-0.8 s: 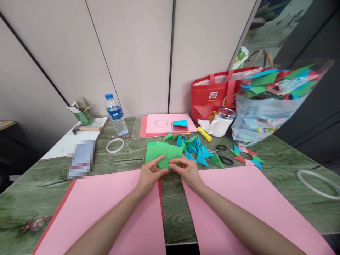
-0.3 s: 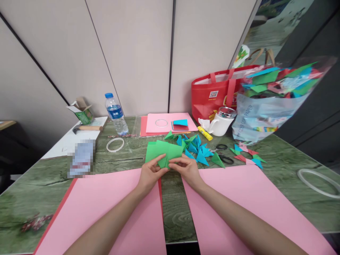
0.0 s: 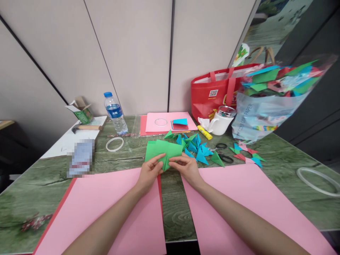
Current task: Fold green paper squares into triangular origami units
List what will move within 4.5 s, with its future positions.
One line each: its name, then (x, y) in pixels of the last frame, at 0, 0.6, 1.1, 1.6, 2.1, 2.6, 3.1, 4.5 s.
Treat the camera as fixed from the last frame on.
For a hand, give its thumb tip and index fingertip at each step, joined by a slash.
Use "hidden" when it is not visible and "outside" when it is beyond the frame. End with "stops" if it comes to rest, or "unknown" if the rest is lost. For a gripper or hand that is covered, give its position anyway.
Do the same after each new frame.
left hand: (165, 163)/(166, 155) (169, 168)/(168, 160) (167, 167)/(167, 159) (167, 167)/(167, 159) (166, 166)/(168, 161) (166, 168)/(169, 162) (165, 168)/(168, 161) (159, 160)/(161, 152)
right hand: (170, 162)/(169, 161) (170, 161)/(171, 161) (171, 161)/(181, 150) (171, 161)/(180, 148) (172, 162)/(176, 149) (169, 168)/(176, 145) (173, 163)/(176, 145) (170, 171)/(164, 163)

